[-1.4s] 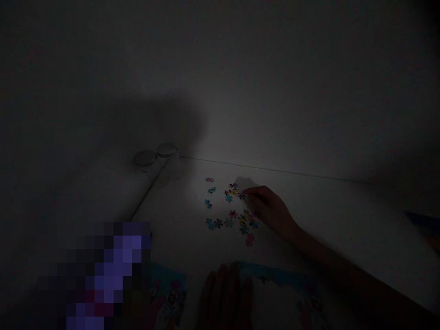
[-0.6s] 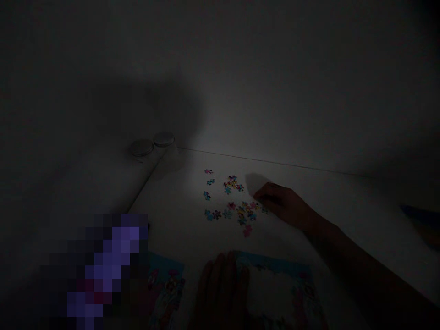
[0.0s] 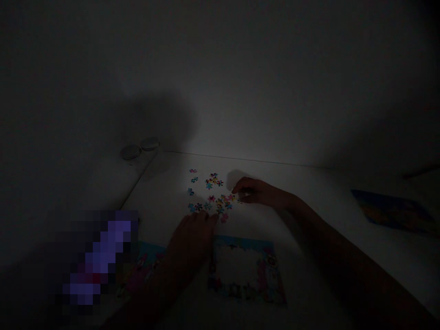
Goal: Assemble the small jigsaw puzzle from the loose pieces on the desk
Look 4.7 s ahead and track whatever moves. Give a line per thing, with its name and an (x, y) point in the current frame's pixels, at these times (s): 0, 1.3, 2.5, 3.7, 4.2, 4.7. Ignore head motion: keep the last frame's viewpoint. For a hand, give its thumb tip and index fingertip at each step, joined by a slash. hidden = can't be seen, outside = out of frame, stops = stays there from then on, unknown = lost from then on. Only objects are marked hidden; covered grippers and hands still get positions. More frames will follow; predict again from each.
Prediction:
left hand: (208, 227)/(217, 218) (212, 208)/(216, 204) (190, 189)/(193, 180) (194, 190)/(194, 185) (195, 191)/(197, 191) (214, 194)/(211, 192)
right hand: (241, 201)/(234, 195) (230, 198)/(224, 199) (237, 186)/(231, 187) (234, 190)/(229, 190) stops

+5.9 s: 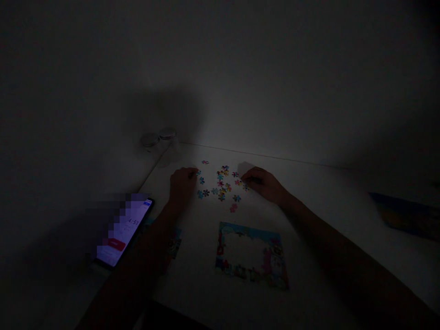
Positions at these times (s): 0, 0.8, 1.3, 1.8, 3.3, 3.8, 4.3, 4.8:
left hand: (194, 175)/(198, 171) (193, 175)/(197, 170) (193, 175)/(197, 170) (192, 175)/(198, 170) (214, 193)/(217, 189) (213, 189)/(218, 186) (218, 188)/(222, 181) (222, 191)/(226, 183)
right hand: (246, 182)/(242, 183) (245, 184)/(241, 185) (242, 188)/(235, 187) (231, 202)/(221, 197) (246, 184)/(238, 183) (251, 182)/(242, 178) (247, 181)/(239, 178) (235, 189)/(229, 180)

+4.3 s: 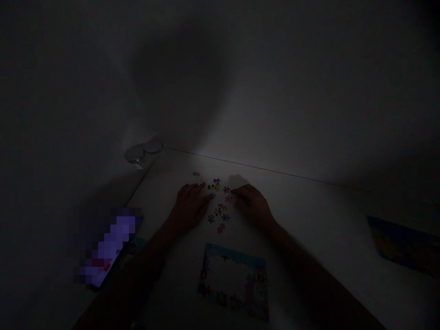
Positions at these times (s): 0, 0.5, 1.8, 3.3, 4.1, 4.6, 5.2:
pale multicolored puzzle piece: (229, 199) hidden hidden (252, 255) (247, 261) (247, 260) (244, 254)
left hand: (206, 205)/(212, 196) (210, 208)/(215, 198) (212, 206)/(215, 203) (227, 250)/(230, 246) (246, 311)/(246, 296) (248, 311)/(246, 296) (244, 306)/(248, 293)
right hand: (238, 198)/(230, 193) (224, 206)/(219, 196) (223, 207)/(216, 199) (256, 269)/(250, 262) (254, 276)/(247, 274) (252, 274)/(247, 273) (257, 269)/(252, 266)

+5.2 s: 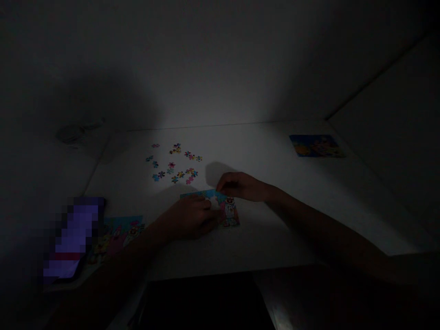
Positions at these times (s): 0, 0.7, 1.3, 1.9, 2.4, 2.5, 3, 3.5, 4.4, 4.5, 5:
bright pink puzzle piece: (189, 181) (189, 181) (189, 181) (189, 181) (189, 181) (189, 181) (189, 181) (189, 181) (207, 183) stops
left hand: (218, 222)/(221, 215) (217, 223)/(221, 217) (196, 223)/(192, 199) (196, 228)/(187, 203) (196, 228)/(182, 198) (193, 227)/(182, 199) (198, 245)/(203, 231) (203, 245)/(209, 233) (204, 249)/(211, 240) stops
right hand: (221, 192)/(219, 193) (217, 198)/(212, 187) (226, 206)/(221, 182) (221, 228)/(216, 205) (224, 229)/(217, 201) (228, 221)/(221, 193) (197, 183)/(190, 180) (199, 183)/(199, 181) (210, 179)/(207, 178) (209, 180)/(206, 178) (209, 184)/(208, 184)

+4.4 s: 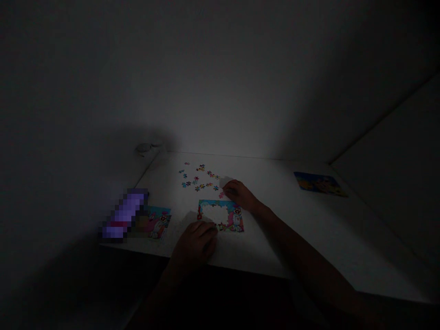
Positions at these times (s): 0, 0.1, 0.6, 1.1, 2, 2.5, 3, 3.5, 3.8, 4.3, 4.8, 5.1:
bright pink puzzle piece: (221, 195) (221, 196) (223, 197) (224, 197) (231, 196) (234, 195) (234, 195) (233, 195) (236, 198) (227, 215) (225, 223) (224, 221)
left hand: (214, 239)/(220, 234) (214, 239)/(220, 234) (213, 237)/(219, 232) (213, 238)/(219, 233) (214, 239)/(220, 233) (213, 237)/(219, 232) (211, 233)/(218, 227) (209, 239)/(218, 230) (213, 235)/(219, 229) (223, 243)/(227, 233) stops
right hand: (225, 192)/(222, 192) (224, 193)/(221, 191) (223, 196)/(222, 197) (225, 197)/(222, 194) (233, 197)/(232, 199) (246, 191)/(242, 192) (242, 191)/(237, 191) (233, 194)/(235, 196) (236, 198)/(238, 199) (229, 212)/(226, 215) (227, 224)/(226, 225) (227, 219)/(223, 221)

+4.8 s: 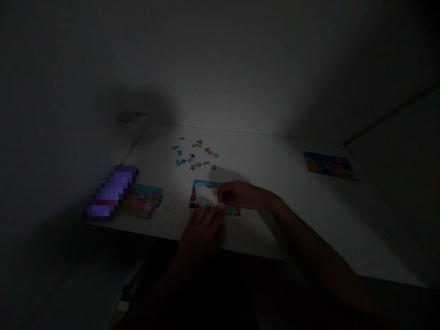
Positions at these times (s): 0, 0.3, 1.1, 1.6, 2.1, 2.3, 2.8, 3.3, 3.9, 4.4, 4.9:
right hand: (223, 206)/(222, 207) (224, 201)/(220, 202) (224, 204)/(220, 205) (224, 202)/(222, 205) (225, 204)/(222, 207) (224, 205)/(221, 207) (225, 204)/(222, 208) (226, 197)/(224, 195) (224, 201)/(227, 199) (237, 172)/(242, 172) (233, 170)/(237, 174)

